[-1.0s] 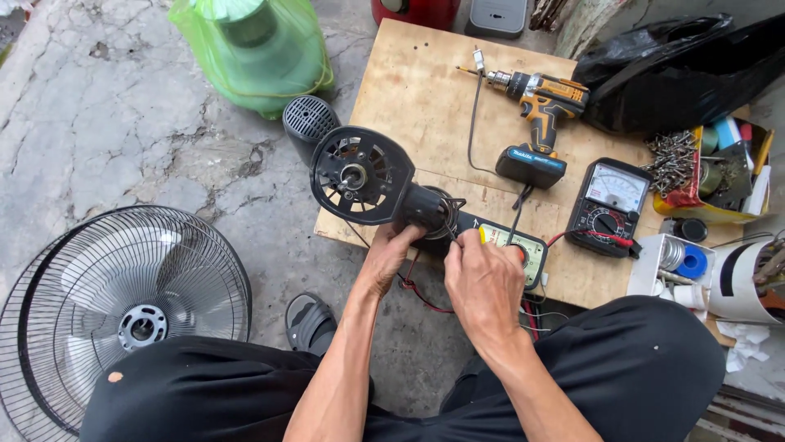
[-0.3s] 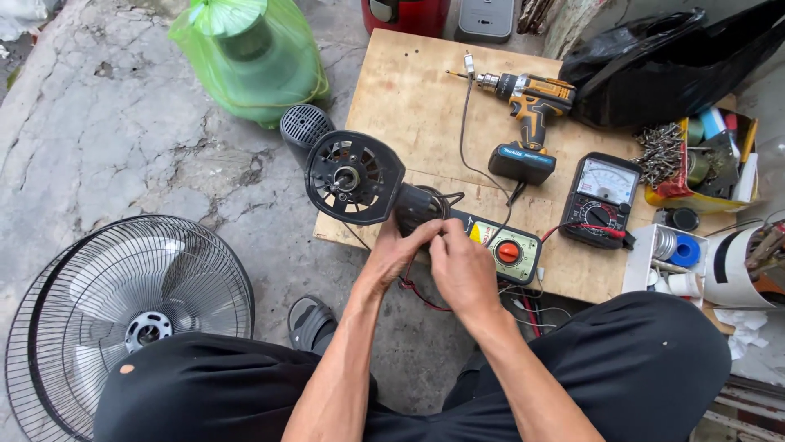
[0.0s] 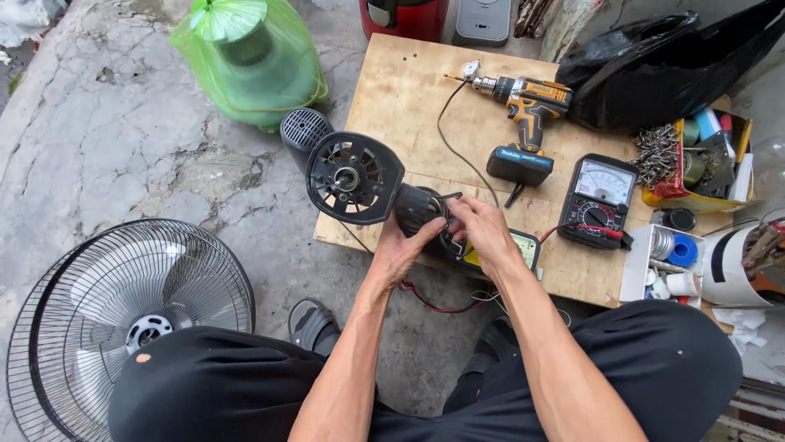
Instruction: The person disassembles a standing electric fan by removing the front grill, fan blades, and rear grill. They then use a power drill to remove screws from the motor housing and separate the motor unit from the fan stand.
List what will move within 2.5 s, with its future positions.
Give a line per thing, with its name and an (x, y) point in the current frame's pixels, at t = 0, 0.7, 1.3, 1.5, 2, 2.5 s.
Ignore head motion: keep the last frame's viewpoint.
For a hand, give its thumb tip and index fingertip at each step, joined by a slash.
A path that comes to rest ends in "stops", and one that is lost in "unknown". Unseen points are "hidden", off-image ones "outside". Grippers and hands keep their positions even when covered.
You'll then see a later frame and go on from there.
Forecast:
black power cord with white plug: (478, 176) (462, 164) (466, 152) (474, 124) (487, 151) (506, 97)
right hand: (453, 201)/(450, 200) (463, 173)/(466, 164) (470, 150)/(461, 152) (479, 121)/(471, 121) (447, 178)/(450, 188) (525, 82)/(520, 66)

